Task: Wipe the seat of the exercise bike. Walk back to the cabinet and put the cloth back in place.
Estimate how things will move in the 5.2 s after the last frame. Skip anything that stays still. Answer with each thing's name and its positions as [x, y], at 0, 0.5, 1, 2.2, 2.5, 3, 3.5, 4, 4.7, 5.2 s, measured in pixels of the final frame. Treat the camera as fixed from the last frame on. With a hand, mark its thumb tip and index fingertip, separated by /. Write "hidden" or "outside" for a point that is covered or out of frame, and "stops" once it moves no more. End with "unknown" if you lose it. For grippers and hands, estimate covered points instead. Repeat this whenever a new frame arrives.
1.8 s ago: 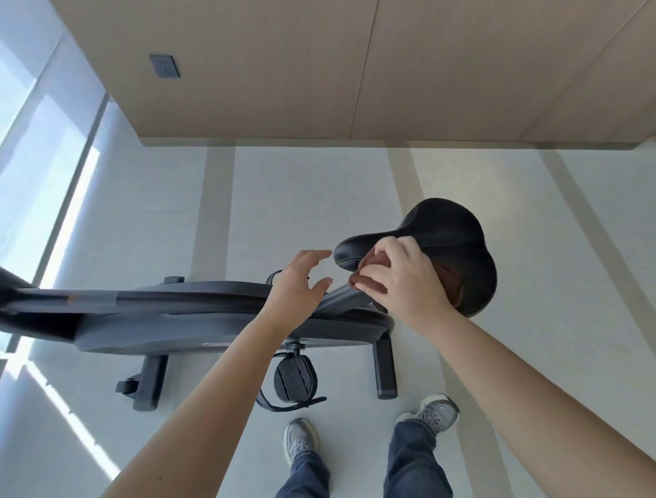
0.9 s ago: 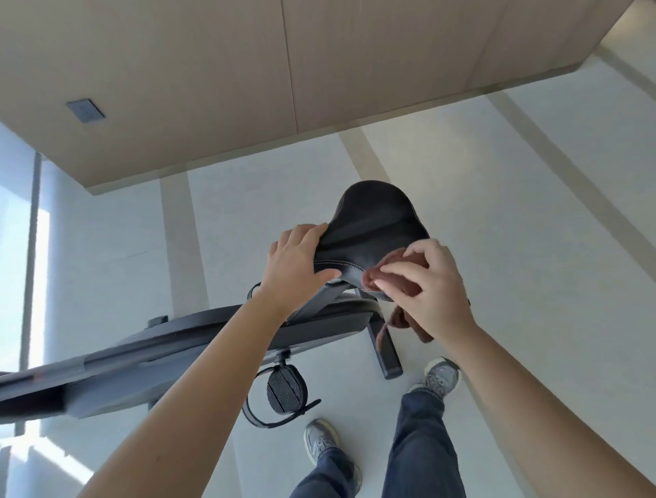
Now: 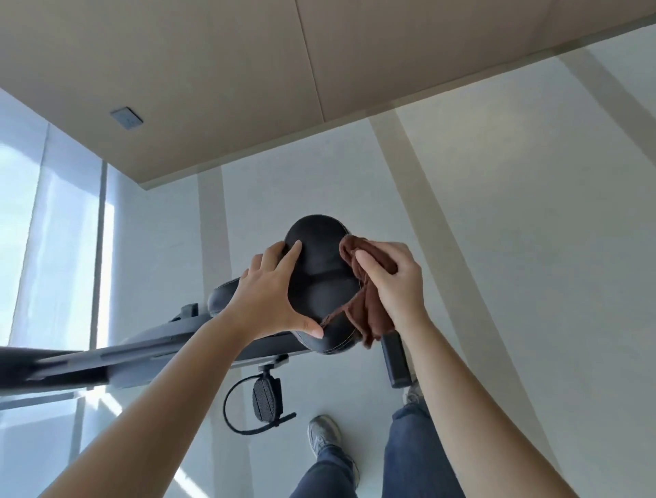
brown cloth: [368, 293] [369, 262] [362, 245] [342, 335] [339, 356] outside hidden hidden hidden hidden
left hand: [324, 333]/[300, 237] [330, 316]/[300, 241] [330, 316]/[300, 241] [324, 295]/[298, 239] [297, 314]/[290, 278] [416, 429]/[425, 389] outside unknown
right hand: [357, 252]/[360, 242] [348, 232]/[347, 220] [335, 221]/[333, 209] [356, 315]/[372, 305] [341, 332]/[363, 314] [465, 467]/[497, 444] unknown

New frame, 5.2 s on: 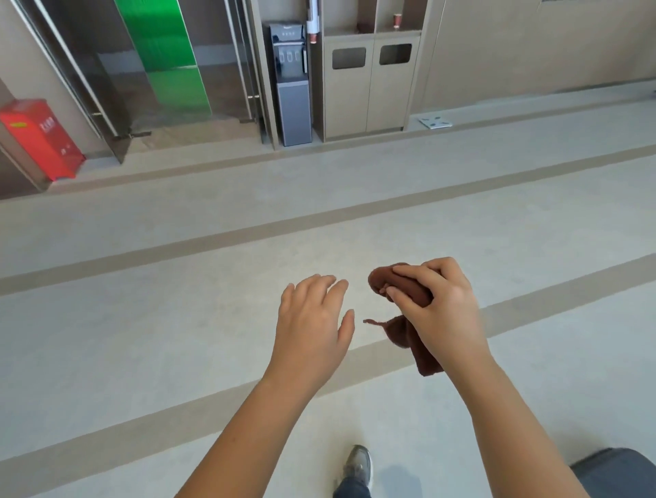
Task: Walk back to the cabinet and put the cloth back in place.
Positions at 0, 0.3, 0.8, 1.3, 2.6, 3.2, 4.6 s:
brown cloth: [406, 311] [388, 200] [315, 101] [321, 64] [292, 19] outside outside
left hand: [344, 313]/[339, 286] [344, 202]/[339, 184] [293, 110]/[289, 99] [305, 62]/[302, 55] [282, 22]/[280, 18] outside outside
right hand: [389, 289]/[390, 268] [378, 186]/[379, 173] [308, 93]/[309, 85] [317, 57]/[318, 50] [289, 16]/[290, 11] outside outside

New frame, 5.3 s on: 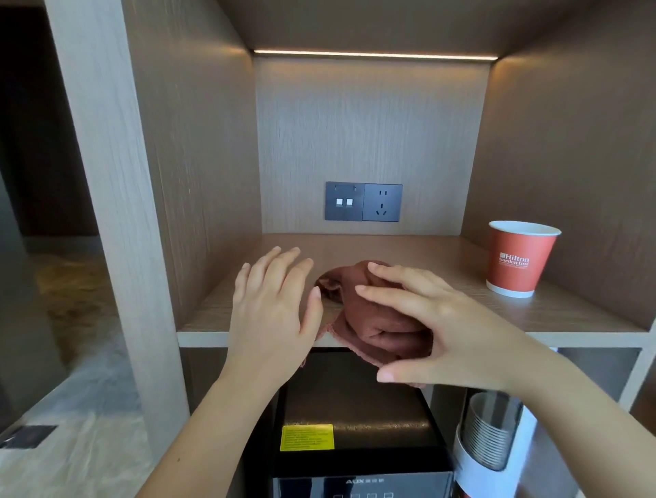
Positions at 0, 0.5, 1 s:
brown cloth: [371, 315] [309, 295] [240, 275]
left hand: [311, 287]/[306, 266] [265, 287]/[263, 261] [205, 303]/[207, 272]
right hand: [378, 375]/[351, 282] [298, 320]/[282, 260] [211, 310]/[227, 250]

